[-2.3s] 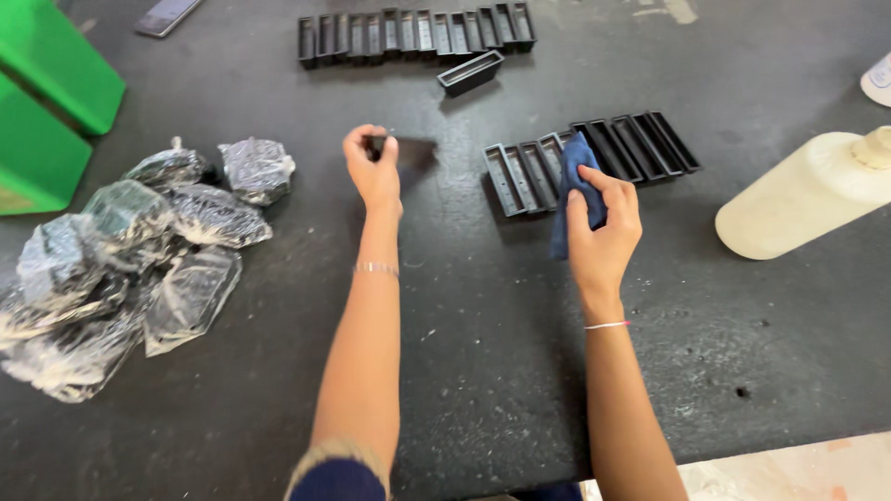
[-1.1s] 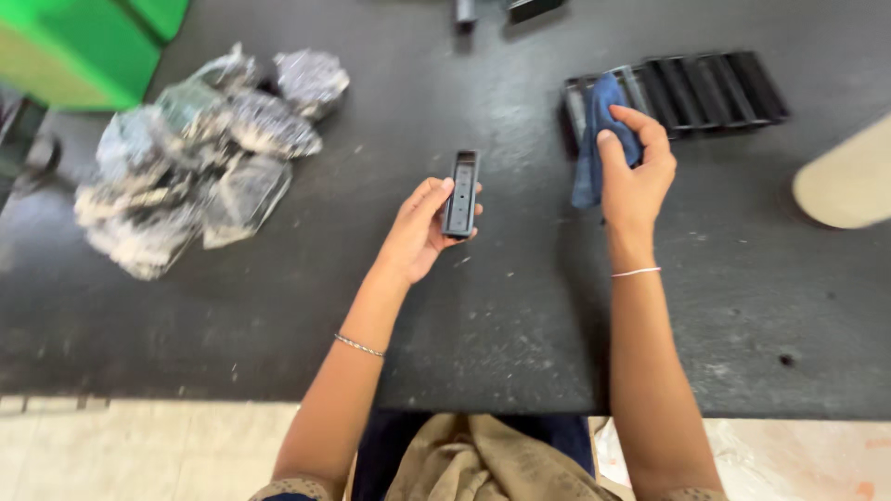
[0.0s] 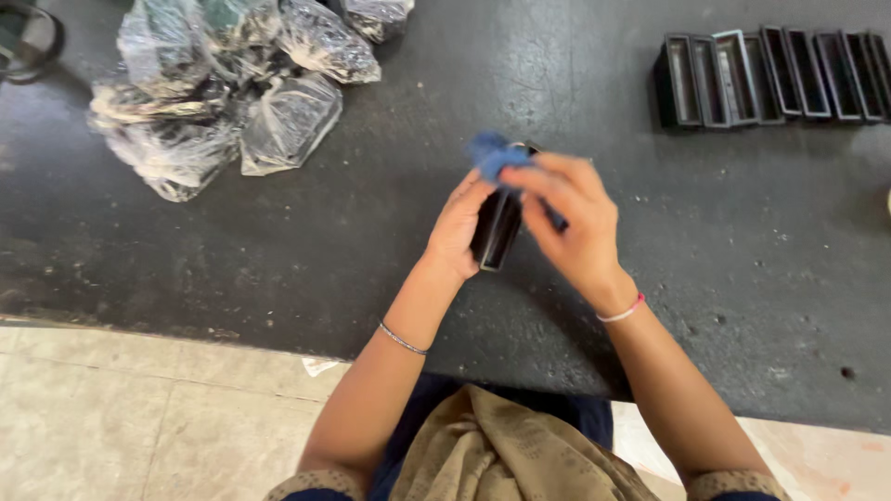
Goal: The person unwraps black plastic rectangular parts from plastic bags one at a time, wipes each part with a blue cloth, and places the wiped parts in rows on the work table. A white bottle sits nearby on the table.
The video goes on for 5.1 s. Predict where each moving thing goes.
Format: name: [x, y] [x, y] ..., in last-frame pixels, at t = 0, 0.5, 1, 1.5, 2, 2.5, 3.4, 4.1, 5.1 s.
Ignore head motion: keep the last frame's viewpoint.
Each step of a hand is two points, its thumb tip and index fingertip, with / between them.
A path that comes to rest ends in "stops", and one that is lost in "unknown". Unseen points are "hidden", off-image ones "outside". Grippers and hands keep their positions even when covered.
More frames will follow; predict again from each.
blue cloth: [504, 164] [511, 147] [448, 239] [558, 168] [541, 161] [451, 256] [564, 166] [591, 154] [575, 165]
black rectangular plastic part: [501, 220] [502, 230] [455, 176] [472, 185] [492, 203] [458, 177] [477, 190] [490, 191] [487, 208]
left hand: [496, 174]/[512, 151] [503, 176]/[518, 167] [427, 143]/[451, 145] [422, 151]/[481, 146] [476, 161]/[501, 134] [443, 146]/[459, 105] [451, 149]/[478, 124] [457, 155]/[479, 139] [484, 164]/[489, 165]
right hand: [523, 204]/[508, 181] [530, 198]/[513, 176] [481, 263]/[462, 248] [555, 179]/[558, 153] [538, 183]/[549, 148] [496, 271]/[465, 265] [562, 172]/[563, 148] [591, 156]/[596, 128] [574, 162]/[579, 136]

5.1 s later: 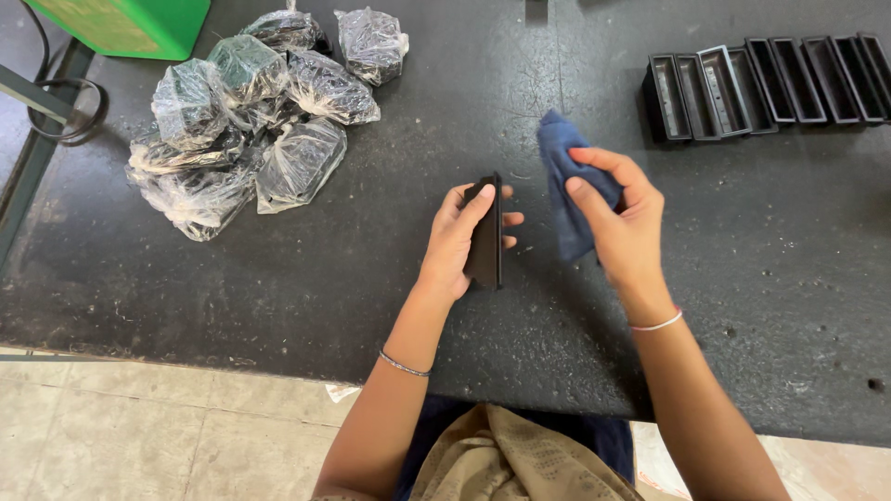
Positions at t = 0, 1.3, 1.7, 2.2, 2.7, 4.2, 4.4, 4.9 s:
blue cloth: [574, 184] [586, 171] [597, 149] [543, 169] [533, 177] [568, 246] [568, 249] [552, 223]
black rectangular plastic part: [487, 231] [439, 182] [489, 103] [482, 5] outside outside outside outside
left hand: [486, 189]/[492, 189] [392, 166]/[398, 134] [499, 120]/[486, 93] [491, 36]/[486, 21] outside outside outside outside
right hand: [572, 182]/[575, 156] [597, 180]/[588, 162] [610, 170]/[604, 147] [562, 190]/[551, 170] [554, 200]/[543, 178] [591, 268]/[580, 247] [591, 271]/[582, 250] [572, 250]/[565, 227]

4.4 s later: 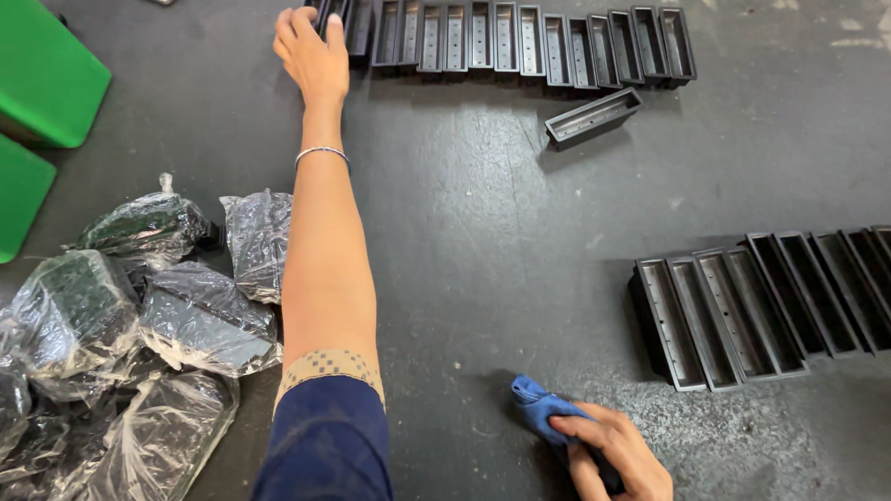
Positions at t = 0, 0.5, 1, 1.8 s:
blue cloth: [547, 412] [527, 393] [491, 363] hidden
black rectangular plastic part: [593, 118] [593, 118] [637, 119] [708, 52]
left hand: [337, 5]/outside [394, 3]/outside [581, 130]/[576, 101] [651, 78]/[663, 64]
right hand: [577, 440]/[565, 420] [554, 427]/[544, 402] [517, 392]/[506, 369] [465, 410]/[479, 367]

